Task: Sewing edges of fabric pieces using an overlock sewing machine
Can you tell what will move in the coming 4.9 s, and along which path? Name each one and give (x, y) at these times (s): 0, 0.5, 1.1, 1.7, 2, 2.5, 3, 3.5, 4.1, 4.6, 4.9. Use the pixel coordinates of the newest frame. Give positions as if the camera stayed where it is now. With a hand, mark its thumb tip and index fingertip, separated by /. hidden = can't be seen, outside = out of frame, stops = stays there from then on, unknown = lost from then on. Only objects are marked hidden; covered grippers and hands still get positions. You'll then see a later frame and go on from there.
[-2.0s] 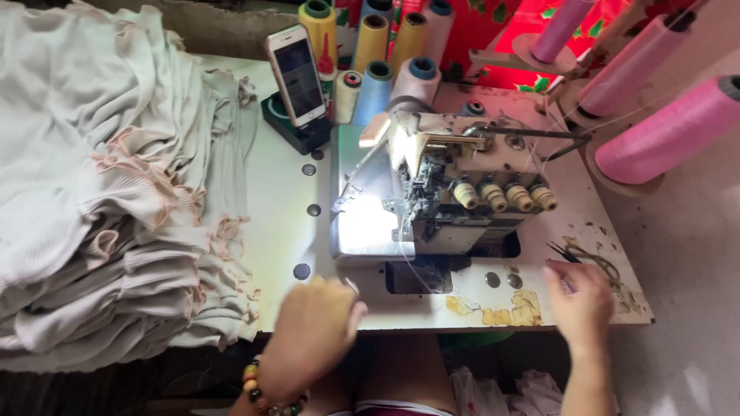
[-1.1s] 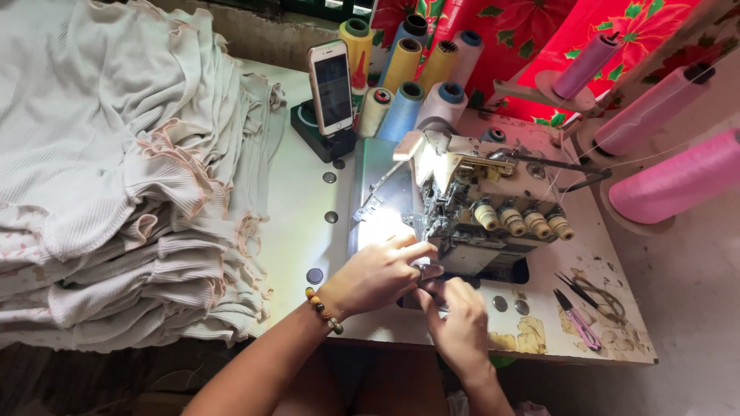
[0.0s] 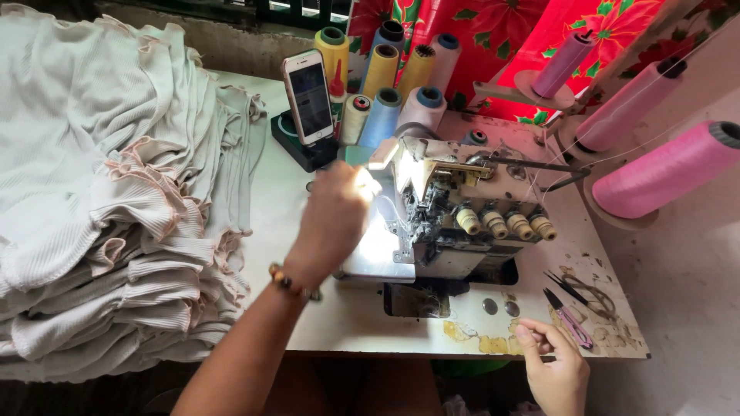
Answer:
black tweezers with cord loop: (570, 289) (570, 289) (570, 289) (686, 329) (651, 345) (582, 376) (544, 369) (447, 340) (429, 325) (432, 294) (416, 269)
left hand: (352, 200)/(370, 198) (395, 232)/(402, 205) (369, 199)/(361, 197) (413, 219)/(416, 225) (409, 250)/(386, 258) (415, 227)/(400, 234) (413, 305)/(414, 299) (400, 296)/(397, 306) (398, 295)/(396, 305) (365, 245)/(364, 223) (399, 229)/(398, 230)
right hand: (521, 331)/(520, 328) (519, 343)/(520, 337) (579, 303)/(587, 297) (682, 335)/(701, 320) outside (585, 401)/(594, 378) (518, 370)/(536, 350) (431, 343)/(448, 337) (425, 328)/(437, 337) (421, 280)/(432, 287) (411, 249)/(417, 257)

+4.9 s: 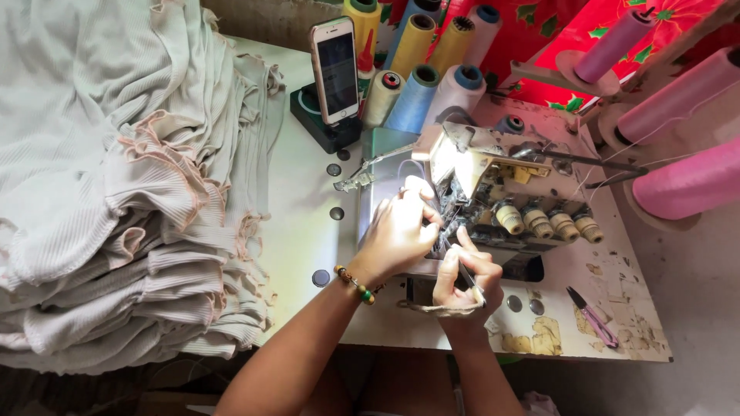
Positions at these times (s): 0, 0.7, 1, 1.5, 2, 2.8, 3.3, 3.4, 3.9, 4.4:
black tweezers with cord loop: (466, 275) (464, 273) (463, 274) (464, 275) (493, 250) (530, 282) (611, 306) (619, 307) stops
metal presser foot arm: (354, 181) (354, 181) (354, 181) (354, 181) (354, 181) (354, 181) (379, 159) (394, 180) (445, 230) (447, 229)
left hand: (435, 224)/(434, 225) (437, 224)/(440, 227) (437, 224)/(440, 227) (439, 224)/(439, 228) (436, 213)/(427, 214) (414, 174)/(416, 160) (378, 161)/(374, 164) (364, 188)/(373, 197) (441, 233)/(437, 216) (446, 229)/(448, 215)
right hand: (453, 249)/(460, 258) (452, 246)/(456, 260) (449, 245)/(455, 260) (450, 244)/(454, 260) (482, 236)/(495, 240) (525, 273)/(533, 276) (618, 278)/(648, 287) (614, 268)/(621, 274) (473, 85)/(461, 113) (426, 109)/(445, 126)

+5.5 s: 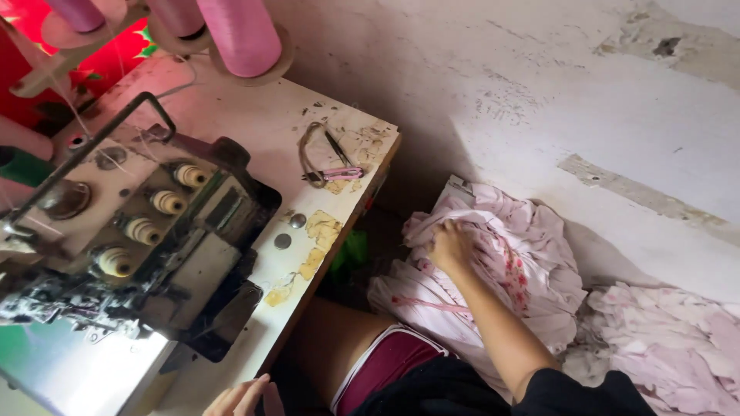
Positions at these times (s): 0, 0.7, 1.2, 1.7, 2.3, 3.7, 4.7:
bunch of pink fabric pieces: (410, 289) (396, 293) (389, 314) (368, 359) (354, 336) (313, 409) (290, 411)
left hand: (264, 378)/(266, 372) (359, 356)/(361, 341) (387, 344)/(388, 304) (330, 358)/(340, 344) (339, 378)/(320, 345) (296, 399)/(331, 356) (275, 377)/(298, 354)
right hand: (430, 244)/(435, 231) (386, 285)/(387, 282) (415, 353)/(396, 310) (383, 310)/(405, 307) (404, 338)/(393, 337) (282, 400)/(270, 367) outside/(289, 403)

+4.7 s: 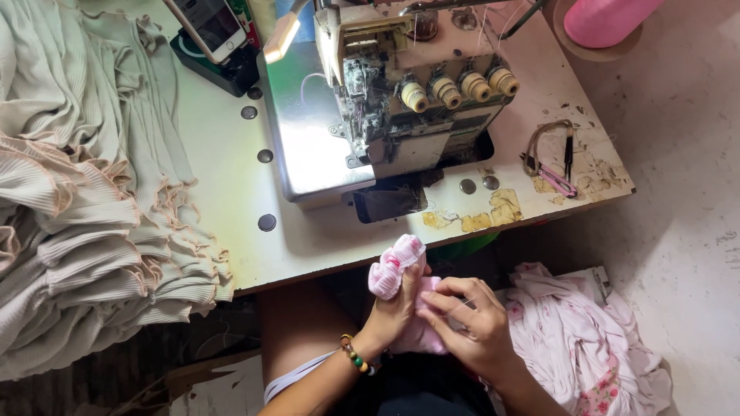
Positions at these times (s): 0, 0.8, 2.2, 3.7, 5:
pink thread snips: (555, 180) (555, 180) (466, 298) (434, 375) (547, 198)
bunch of pink fabric pieces: (410, 300) (418, 297) (417, 291) (428, 299) (460, 213)
left hand: (414, 268)/(426, 269) (431, 277)/(429, 269) (432, 273)/(437, 269) (443, 322)/(466, 256) (443, 297)/(461, 243)
right hand: (419, 314)/(425, 295) (553, 206)/(554, 195) (456, 305)/(463, 291) (426, 349)/(405, 339) (395, 303)/(392, 263)

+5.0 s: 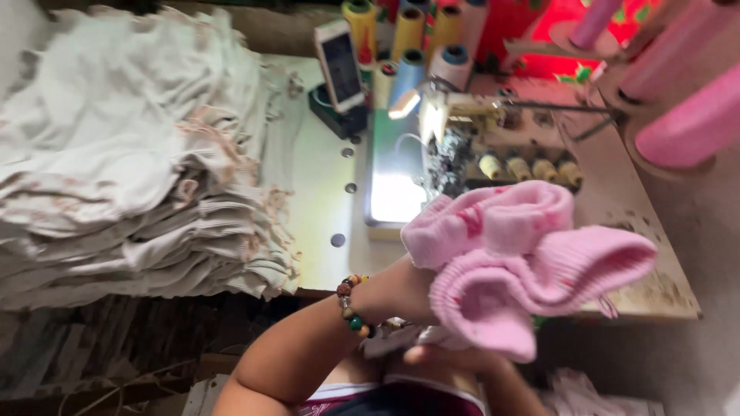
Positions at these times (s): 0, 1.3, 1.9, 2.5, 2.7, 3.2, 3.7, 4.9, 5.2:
bunch of pink fabric pieces: (509, 266) (329, 199) (322, 176) stops
single pink ribbed fabric piece: hidden hidden (415, 254) (426, 237) (423, 223) (418, 210) (415, 209) (418, 217) (421, 216)
left hand: (485, 313)/(508, 277) (374, 314)/(389, 293) (400, 225)/(396, 220) (414, 204)/(415, 219) (424, 195)/(406, 198) (422, 164)/(412, 167) (421, 161)/(408, 168) (422, 181)/(418, 186) (421, 178)/(410, 179)
right hand: (432, 330)/(438, 295) (395, 322)/(400, 327) (426, 270)/(428, 259) (452, 242)/(457, 236) (444, 238)/(431, 230) (424, 225)/(435, 222) (424, 228)/(432, 226) (418, 241)/(428, 239) (422, 233)/(429, 230)

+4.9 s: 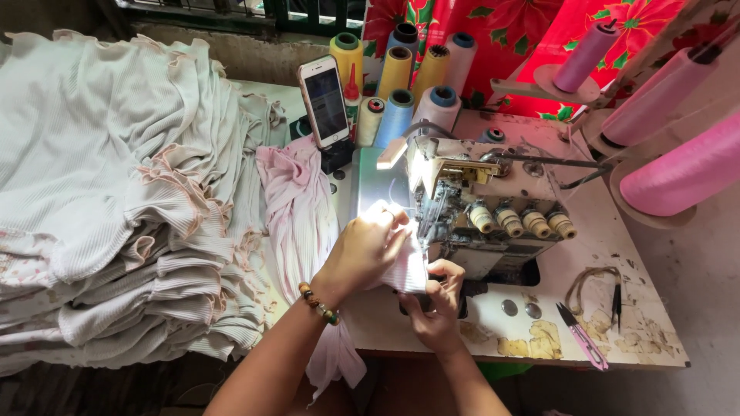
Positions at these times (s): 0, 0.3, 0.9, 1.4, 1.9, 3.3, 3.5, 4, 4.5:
left hand: (409, 231)/(405, 234) (408, 226)/(396, 226) (411, 274)/(397, 281) (423, 286)/(406, 285) (417, 283)/(407, 282) (421, 284)/(399, 288) (420, 277)/(407, 278) (415, 262)/(413, 268) (431, 294)/(413, 297)
right hand: (404, 293)/(415, 291) (409, 284)/(417, 282) (410, 284)/(418, 273) (412, 285)/(418, 273) (414, 284)/(418, 272) (482, 294)/(461, 297) (497, 286)/(474, 292) (415, 269)/(428, 266) (492, 286)/(488, 290)

